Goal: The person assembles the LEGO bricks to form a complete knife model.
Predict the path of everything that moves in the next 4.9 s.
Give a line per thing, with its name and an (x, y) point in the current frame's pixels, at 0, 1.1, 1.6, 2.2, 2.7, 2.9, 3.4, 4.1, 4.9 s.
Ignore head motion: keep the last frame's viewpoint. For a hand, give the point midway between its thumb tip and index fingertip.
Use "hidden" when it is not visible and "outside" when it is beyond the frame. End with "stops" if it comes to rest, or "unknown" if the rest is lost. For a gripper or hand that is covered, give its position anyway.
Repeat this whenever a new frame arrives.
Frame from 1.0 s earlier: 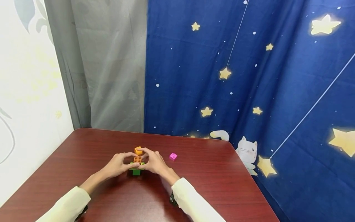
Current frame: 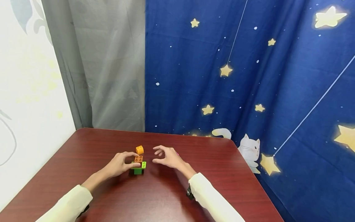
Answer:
pink square LEGO brick: hidden (175, 153) (174, 154) (174, 154) (173, 152) (171, 152) (165, 150) (152, 150) (140, 155)
right hand: (149, 155) (167, 152) (170, 155) (170, 155) (169, 153) (167, 152) (160, 150) (147, 151) (136, 155)

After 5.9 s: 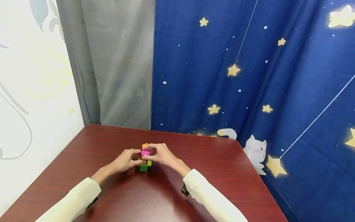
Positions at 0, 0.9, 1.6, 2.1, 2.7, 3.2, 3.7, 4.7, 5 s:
yellow-orange curved LEGO brick: (145, 147) (145, 147) (145, 147) (145, 147) (145, 147) (145, 147) (145, 147) (147, 147) (155, 149)
right hand: (139, 155) (139, 156) (139, 154) (141, 152) (145, 153) (151, 148) (148, 147) (145, 147) (153, 149)

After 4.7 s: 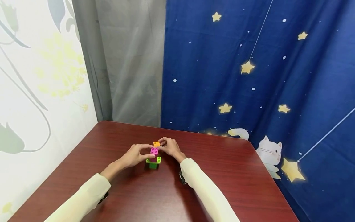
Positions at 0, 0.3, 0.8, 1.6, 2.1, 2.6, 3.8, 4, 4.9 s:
yellow-orange curved LEGO brick: (156, 145) (164, 147) (170, 150) (169, 152) (171, 151) (167, 149) (154, 148) stops
right hand: (154, 145) (162, 147) (168, 151) (165, 153) (166, 153) (162, 150) (149, 149) stops

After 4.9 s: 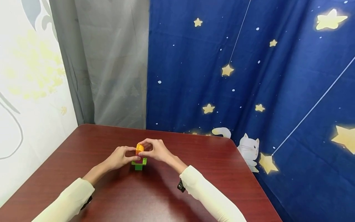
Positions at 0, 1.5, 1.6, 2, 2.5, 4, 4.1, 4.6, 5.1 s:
LEGO stack with green base: (139, 163) (139, 163) (139, 163) (139, 164) (139, 163) (158, 164) stops
pink square LEGO brick: (139, 155) (139, 155) (139, 155) (139, 156) (139, 156) (160, 151) (160, 151) stops
yellow-orange curved LEGO brick: (140, 149) (140, 150) (139, 149) (139, 150) (139, 150) (161, 146) (161, 147) (161, 148) (160, 150)
left hand: (136, 155) (136, 155) (136, 155) (134, 157) (132, 158) (154, 158) stops
right hand: (135, 150) (136, 150) (136, 151) (135, 151) (137, 155) (158, 156) stops

